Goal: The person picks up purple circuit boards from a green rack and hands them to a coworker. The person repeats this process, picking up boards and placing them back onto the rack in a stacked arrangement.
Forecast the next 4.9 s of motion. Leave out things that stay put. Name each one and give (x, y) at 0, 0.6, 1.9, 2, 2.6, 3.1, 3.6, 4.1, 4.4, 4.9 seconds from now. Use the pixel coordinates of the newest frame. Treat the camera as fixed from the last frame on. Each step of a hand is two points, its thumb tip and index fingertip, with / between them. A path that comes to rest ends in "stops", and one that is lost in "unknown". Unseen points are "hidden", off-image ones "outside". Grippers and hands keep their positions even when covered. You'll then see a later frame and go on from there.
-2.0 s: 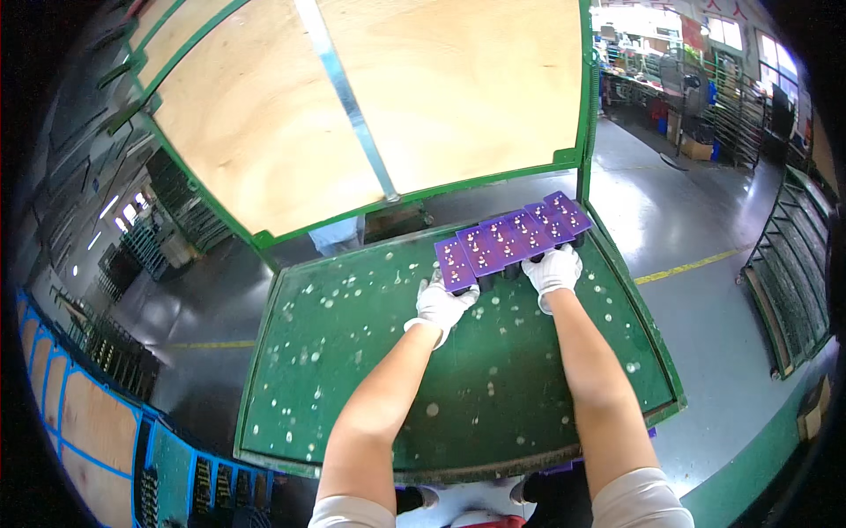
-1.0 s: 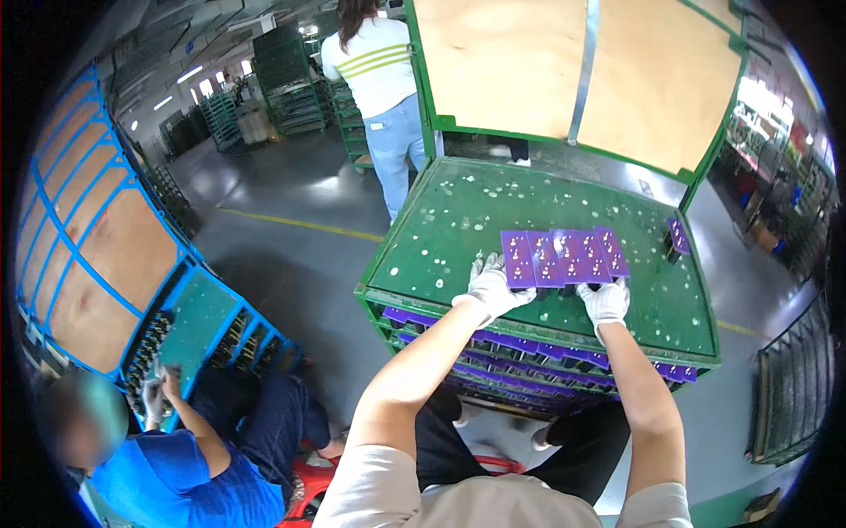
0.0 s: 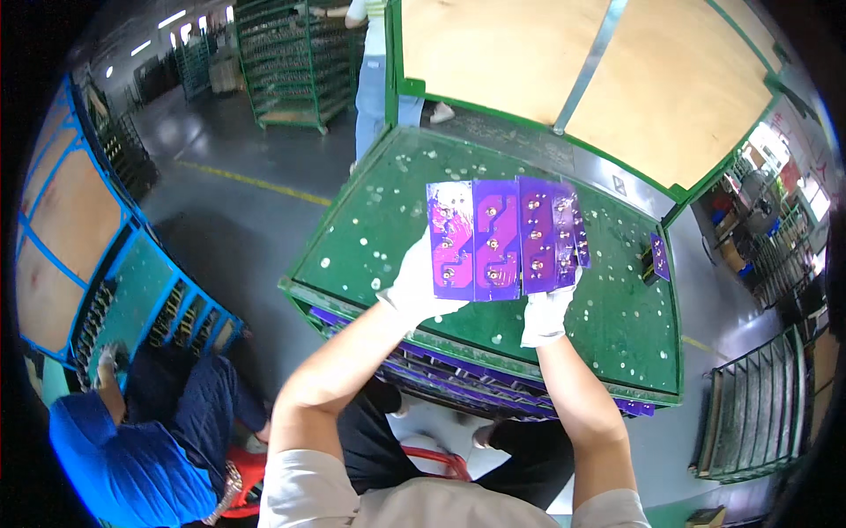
left hand: (445, 222)/(476, 216) (458, 254)/(467, 227) (465, 265)/(472, 233) (465, 266)/(473, 234) (472, 272)/(471, 230) (447, 239)/(467, 224) (437, 230)/(470, 223) (439, 238)/(465, 222) (434, 236)/(462, 223) (425, 229)/(462, 223)
right hand: (529, 270)/(568, 245) (560, 267)/(559, 245) (524, 265)/(521, 255) (524, 265)/(522, 255) (522, 263)/(524, 248) (525, 269)/(529, 249) (522, 266)/(533, 245) (518, 269)/(549, 239) (524, 271)/(542, 247) (532, 279)/(550, 248)

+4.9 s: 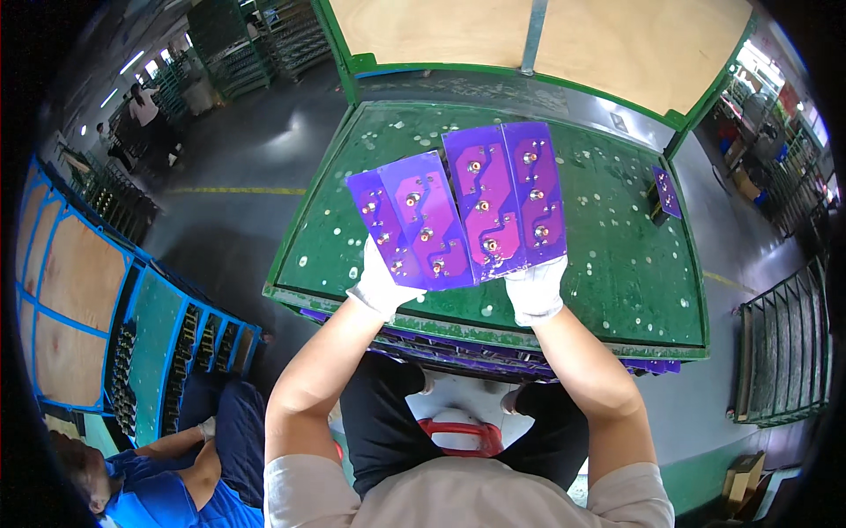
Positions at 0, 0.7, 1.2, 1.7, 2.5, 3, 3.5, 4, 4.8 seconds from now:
bunch of four purple circuit boards: (460, 206) (467, 207) (471, 200) (432, 218) (195, 404) (196, 433) (190, 434) (133, 404) hidden
single purple circuit board: hidden hidden hidden hidden (511, 195) (511, 195) (511, 195) (511, 195) (487, 199)
left hand: (387, 209)/(426, 194) (400, 216)/(431, 200) (402, 217)/(435, 202) (412, 282)/(398, 231) (237, 427)/(213, 415) (250, 454)/(230, 448) (226, 459)/(218, 451) (246, 421)/(233, 410) (530, 228)/(497, 213)
right hand: (512, 241)/(529, 203) (520, 237)/(533, 201) (506, 242)/(533, 202) (471, 244)/(492, 204) (215, 415)/(197, 384) (210, 434)/(188, 409) (209, 431)/(203, 407) (268, 426)/(264, 407) (637, 227)/(660, 230)

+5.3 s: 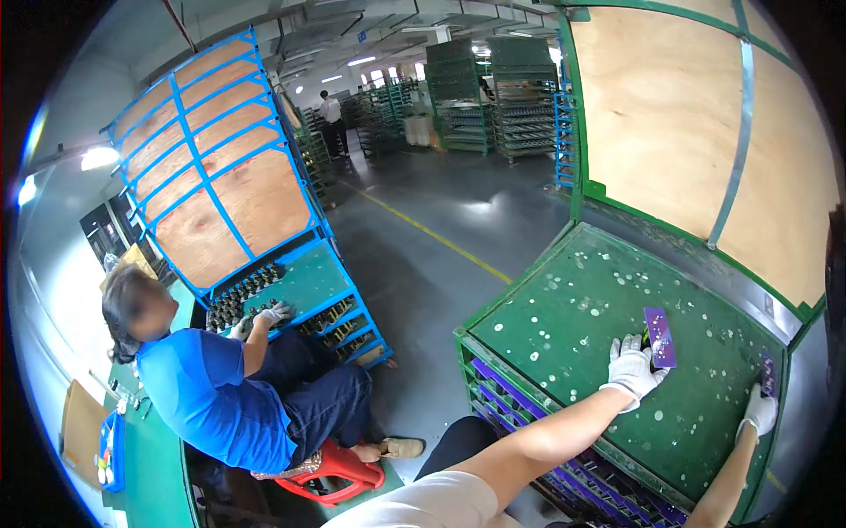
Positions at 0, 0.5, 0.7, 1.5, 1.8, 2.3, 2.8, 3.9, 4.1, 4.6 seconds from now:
single purple circuit board: (658, 338) (644, 326) (653, 314) (646, 323) (645, 325) (646, 324) (645, 319) (614, 325) stops
single purple circuit board: (768, 375) (672, 330) (683, 325) (690, 332) (690, 333) (687, 330) (686, 328) (661, 326) (663, 328) (656, 323)
left hand: (664, 369)/(648, 351) (653, 341)/(648, 324) (659, 348)/(651, 308) (654, 348)/(639, 301) (656, 352)/(640, 303) (659, 361)/(639, 302) (655, 364)/(633, 308) (626, 330)/(622, 309) (620, 320)/(629, 301) (609, 310)/(634, 295)
right hand: (757, 386)/(763, 401) (657, 342)/(670, 336) (653, 349)/(684, 328) (657, 348)/(687, 322) (658, 348)/(689, 322) (656, 349)/(688, 321) (653, 348)/(686, 322) (629, 357)/(657, 325) (630, 359)/(659, 327) (634, 357)/(668, 321)

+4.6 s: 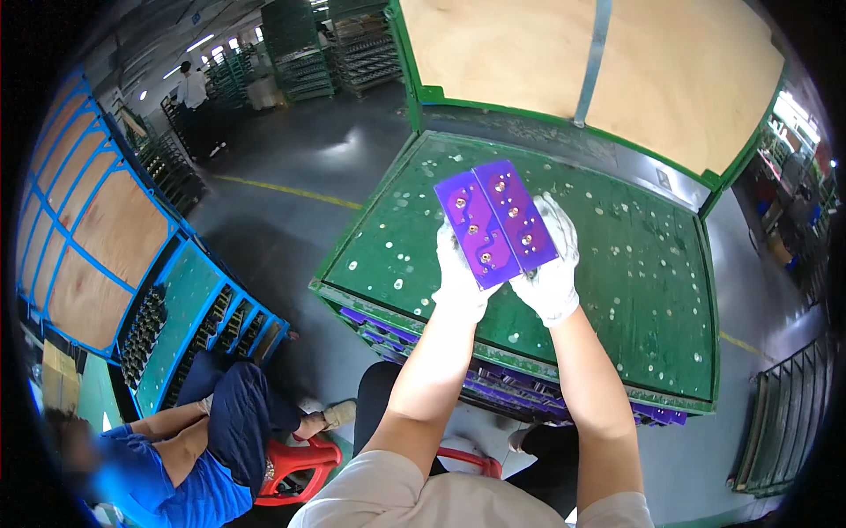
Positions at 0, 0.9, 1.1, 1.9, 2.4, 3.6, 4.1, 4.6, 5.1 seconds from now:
single purple circuit board: (476, 230) (291, 306) (249, 335) (215, 402) (211, 397) hidden hidden hidden hidden
single purple circuit board: (514, 215) (308, 269) (256, 301) (214, 378) (213, 375) hidden hidden hidden hidden
green hinged plywood rack shelf: (535, 261) (535, 261) (535, 261) (535, 261) (522, 233) (527, 121) (566, 73) (540, 117) (540, 117)
left hand: (454, 215)/(483, 189) (257, 314)/(282, 273) (234, 358)/(243, 299) (203, 411)/(204, 386) (201, 412)/(200, 386) (383, 360)/(395, 358) (375, 360)/(389, 356) (375, 361)/(386, 357) (376, 334)/(362, 320)
right hand: (507, 257)/(534, 209) (540, 233)/(548, 224) (544, 232)/(549, 228) (511, 374)/(510, 368) (591, 364)/(577, 357) (752, 163)/(727, 160) (595, 83)/(619, 69) (547, 366)/(532, 354) (446, 459)/(452, 445)

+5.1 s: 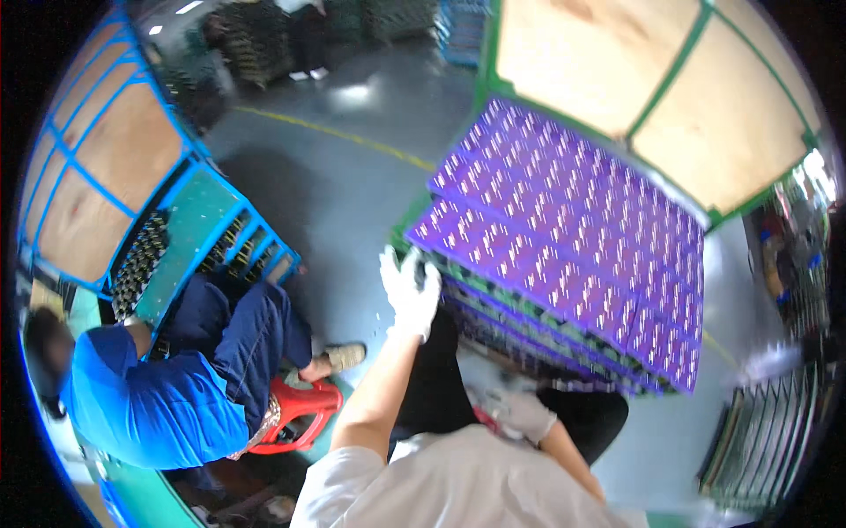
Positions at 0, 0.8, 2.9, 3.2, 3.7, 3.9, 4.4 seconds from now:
bunch of four purple circuit boards: (473, 242) (485, 242) (459, 255) (455, 267) (451, 293) (447, 296) (441, 342)
left hand: (434, 269)/(420, 252) (470, 256)/(451, 226) (397, 250)/(416, 247) (410, 274)/(435, 275) (409, 296)/(418, 287) (395, 300)/(410, 290) (388, 353)/(397, 337)
right hand: (488, 410)/(490, 397) (473, 311)/(499, 274) (465, 306)/(487, 277) (471, 320)/(486, 295) (491, 309)/(490, 296) (481, 314)/(483, 295) (484, 345)/(474, 328)

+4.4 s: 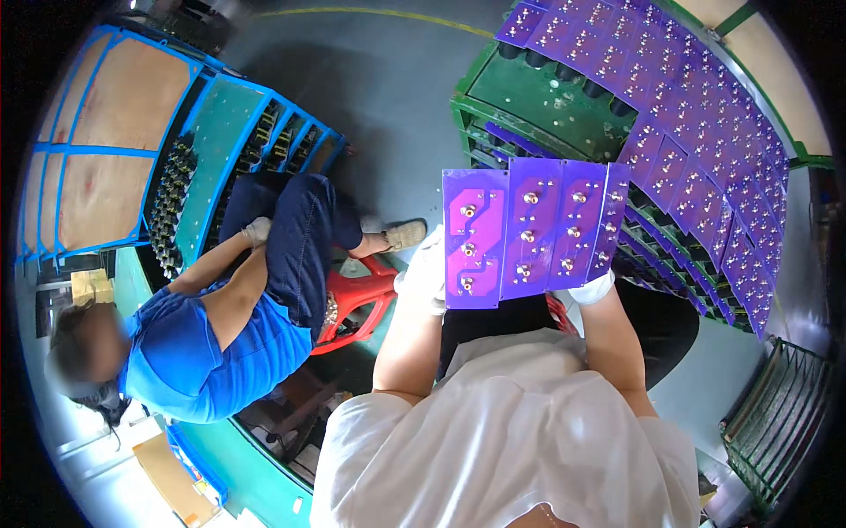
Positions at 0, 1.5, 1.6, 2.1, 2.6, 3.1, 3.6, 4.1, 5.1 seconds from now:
bunch of four purple circuit boards: (533, 232) (540, 227) (540, 227) (537, 239) (531, 244) (522, 244) (516, 240) (515, 233) (503, 237)
left hand: (463, 243)/(472, 223) (445, 222)/(464, 201) (443, 224)/(465, 202) (459, 244)/(463, 217) (469, 247)/(459, 218) (448, 239)/(447, 216) (440, 239)/(441, 216) (437, 238)/(443, 212) (450, 243)/(455, 215)
right hand: (573, 233)/(562, 212) (606, 240)/(598, 209) (614, 236)/(603, 206) (615, 242)/(608, 211) (615, 254)/(608, 217) (617, 270)/(610, 223) (620, 248)/(599, 214) (615, 226)/(587, 210) (596, 234)/(564, 215)

